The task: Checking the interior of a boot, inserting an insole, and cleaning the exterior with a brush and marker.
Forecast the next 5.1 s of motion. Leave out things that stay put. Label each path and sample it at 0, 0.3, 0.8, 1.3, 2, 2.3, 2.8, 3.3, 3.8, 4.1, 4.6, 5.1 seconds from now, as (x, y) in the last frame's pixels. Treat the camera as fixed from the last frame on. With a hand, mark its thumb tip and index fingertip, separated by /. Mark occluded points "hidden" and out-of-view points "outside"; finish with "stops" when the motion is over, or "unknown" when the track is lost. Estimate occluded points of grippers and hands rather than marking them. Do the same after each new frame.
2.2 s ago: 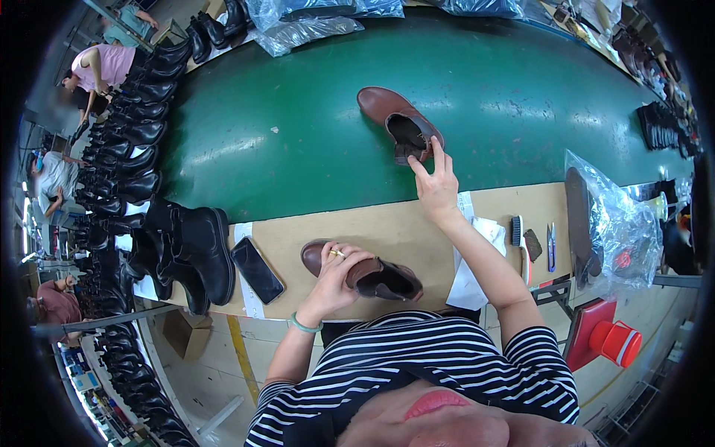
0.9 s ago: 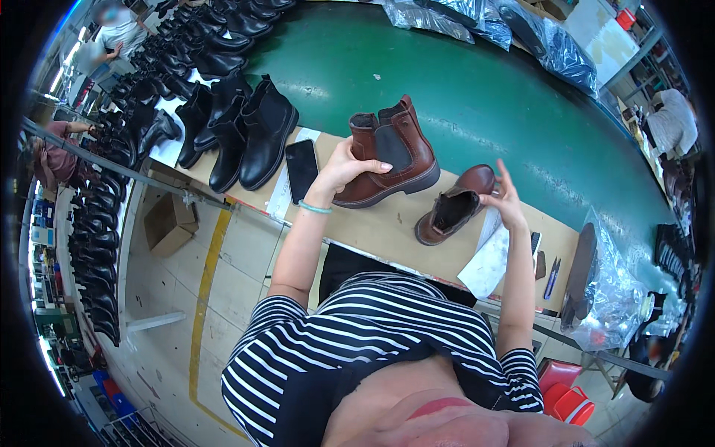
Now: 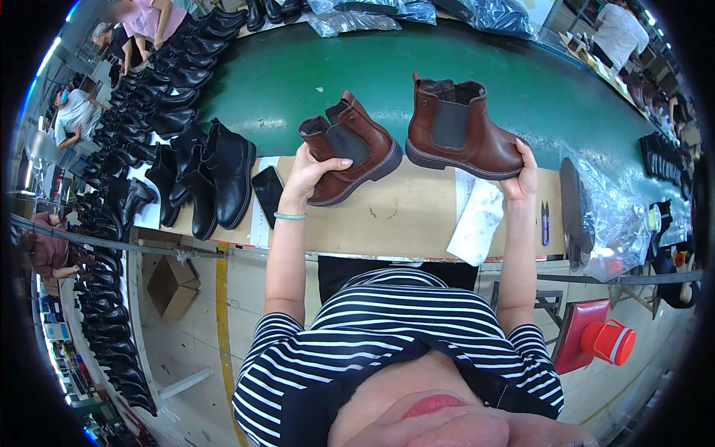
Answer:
brown leather ankle boot: (351, 151) (349, 147) (352, 147) (353, 146) (356, 149) (358, 151) (354, 152) (357, 155) (354, 158) (352, 165) (355, 191) (361, 197)
brown leather ankle boot: (460, 132) (456, 131) (458, 134) (459, 132) (454, 138) (451, 140) (450, 140) (449, 142) (446, 147) (444, 155) (432, 187) (415, 178)
left hand: (348, 163)/(343, 140) (346, 162)/(342, 136) (348, 161)/(344, 135) (349, 161)/(345, 135) (354, 162)/(350, 136) (356, 165)/(351, 133) (358, 166)/(353, 131) (361, 165)/(355, 132) (358, 171)/(353, 141) (353, 180)/(352, 148) (347, 204)/(364, 179) (360, 211)/(387, 171)
right hand: (518, 141)/(506, 134) (515, 137)/(503, 130) (517, 138)/(506, 132) (518, 139)/(507, 132) (514, 138)/(500, 133) (511, 139)/(498, 133) (508, 138)/(496, 133) (505, 141)/(493, 137) (503, 144)/(493, 138) (500, 145)/(489, 139) (469, 145)/(454, 137) (459, 162)/(461, 149)

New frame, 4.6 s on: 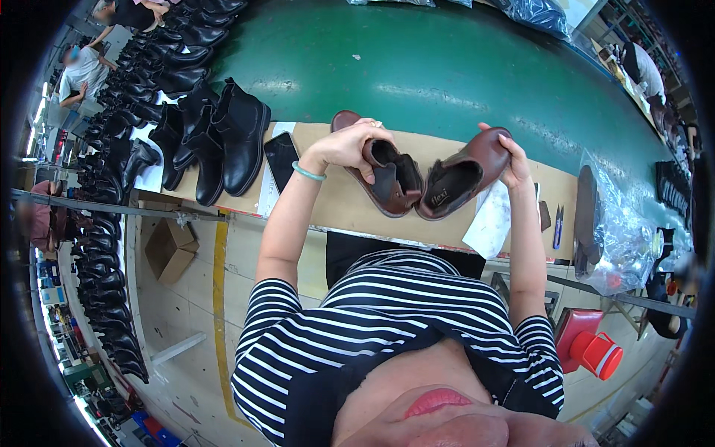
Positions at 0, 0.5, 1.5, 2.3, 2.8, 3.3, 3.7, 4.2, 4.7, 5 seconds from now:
brown leather ankle boot: (378, 168) (387, 176) (393, 178) (395, 180) (396, 181) (396, 182) (396, 182) (395, 182) (393, 178) (388, 172)
brown leather ankle boot: (463, 175) (445, 165) stops
purple thread snips: (559, 227) (559, 227) (559, 223) (536, 187) (432, 194) (439, 190) (438, 188) (440, 186) (521, 159) (514, 203)
left hand: (367, 180)/(389, 157) (385, 191)/(417, 152) (423, 187)/(423, 189) (431, 189)/(431, 191) (433, 190)/(434, 191) (434, 191)/(437, 190) (433, 192)/(437, 189) (433, 191)/(435, 191) (418, 179)/(430, 176) (353, 172)/(353, 146)
right hand: (499, 137)/(484, 126) (486, 152)/(488, 139) (551, 234)/(554, 230) (529, 188)/(532, 174) (446, 202)/(443, 186) (449, 196)/(447, 183) (452, 195)/(447, 184) (452, 193)/(449, 183) (516, 174)/(510, 165) (496, 207)/(497, 209)

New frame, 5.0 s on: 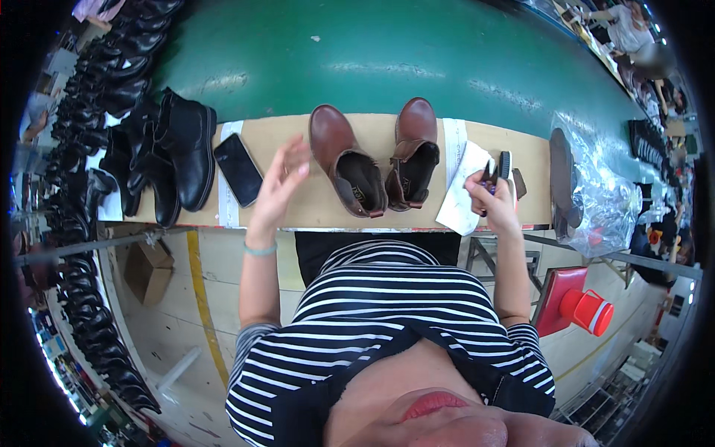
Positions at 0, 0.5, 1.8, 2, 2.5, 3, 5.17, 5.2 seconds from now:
brown leather ankle boot: (347, 162) (347, 160) (327, 137) (324, 139) (343, 139) (349, 155) (328, 163) (329, 164)
brown leather ankle boot: (412, 154) (419, 155) (446, 150) (443, 145) (415, 133) (439, 133) stops
purple thread snips: (488, 179) (453, 154) (503, 148) (497, 134) (425, 110) (491, 140) hidden hidden
white and orange shoe brush: (507, 177) (507, 177) (507, 177) (507, 177) (507, 177) (507, 177) (353, 180) (360, 191)
left hand: (309, 168)/(306, 139) (331, 179)/(320, 161) (278, 147)/(307, 133) (274, 156)/(301, 138) (357, 173)/(311, 120) (344, 199)/(301, 138) (364, 215)/(321, 171) (364, 216)/(320, 172)
right hand: (468, 183)/(469, 185) (425, 157)/(424, 137) (486, 140)/(478, 127) (475, 129)/(467, 118) (408, 113)/(401, 112) (473, 132)/(466, 129) (371, 210)/(358, 183) (376, 214)/(364, 187)

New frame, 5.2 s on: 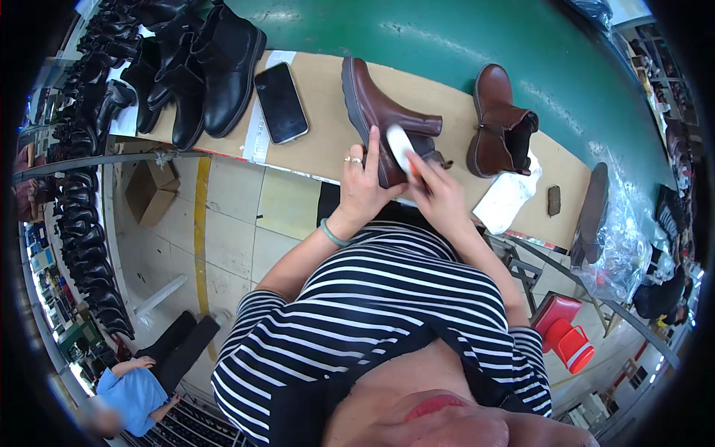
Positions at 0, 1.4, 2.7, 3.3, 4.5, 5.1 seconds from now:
brown leather ankle boot: (500, 124) (500, 124) (461, 118) (482, 122) (496, 122) (496, 122)
purple thread snips: hidden (461, 205) (493, 209) (548, 201) (451, 196) (408, 170)
white and orange shoe brush: (407, 159) (457, 180) (489, 183) (552, 179) (534, 195) (534, 195)
left hand: (402, 185)/(372, 127) (395, 183)/(366, 122) (420, 142)/(435, 114) (449, 144)/(463, 107) (365, 129)/(366, 123) (369, 133)/(372, 126)
right hand: (418, 188)/(414, 156) (462, 206)/(459, 168) (484, 199)/(499, 173) (537, 184)/(544, 172) (441, 202)/(442, 186) (396, 171)/(398, 152)

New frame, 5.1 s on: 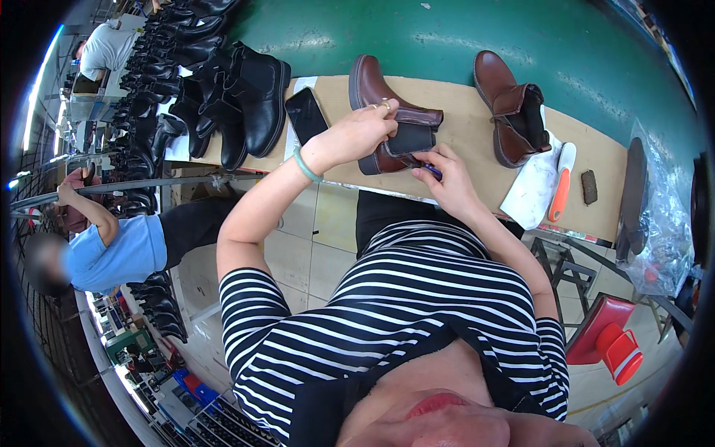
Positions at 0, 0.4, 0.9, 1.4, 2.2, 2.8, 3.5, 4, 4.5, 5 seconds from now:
purple thread snips: (428, 169) (418, 163) (412, 159) (406, 154) (398, 153) stops
left hand: (386, 138)/(388, 132) (380, 137)/(390, 129) (377, 135)/(383, 133) (375, 134)/(383, 132) (374, 134)/(386, 130) (377, 133)/(385, 129) (378, 132)/(386, 128) (381, 124)/(382, 121) (379, 132)/(384, 130) (382, 133)/(385, 131)
right hand: (416, 171)/(417, 154) (403, 164)/(409, 154) (400, 158)/(407, 152) (397, 154)/(403, 150) (394, 156)/(400, 153) stops

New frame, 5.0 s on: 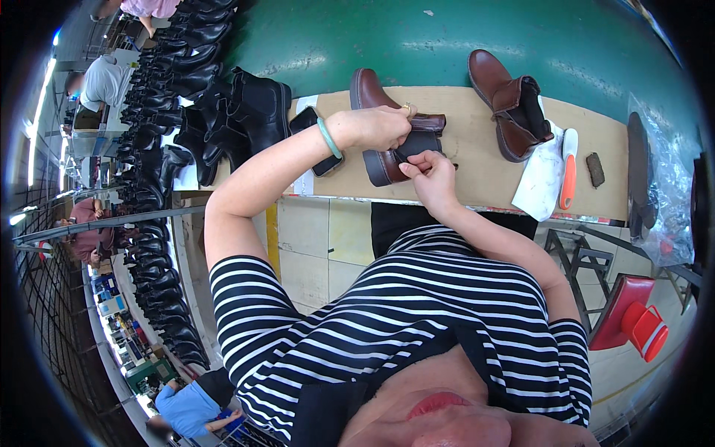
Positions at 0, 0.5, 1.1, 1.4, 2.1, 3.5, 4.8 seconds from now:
brown leather ankle boot: (391, 131) (392, 131) (392, 129) (393, 129) (393, 130) (400, 134) (471, 37)
brown leather ankle boot: (509, 106) (509, 106) (509, 106) (509, 106) (509, 106) (505, 105) (508, 22)
purple thread snips: (403, 159) (401, 159) (400, 159) (400, 158) (400, 158) (539, 165) hidden
left hand: (388, 144)/(391, 141) (383, 142)/(391, 138) (384, 143)/(391, 140) (382, 143)/(389, 141) (385, 140)/(389, 138) (412, 191)/(382, 141) (416, 109)/(409, 111)
right hand: (402, 166)/(410, 165) (401, 165)/(409, 164) (402, 164)/(408, 162) (400, 164)/(406, 166) (400, 164)/(406, 164) (520, 162)/(526, 144) (489, 24)/(506, 18)

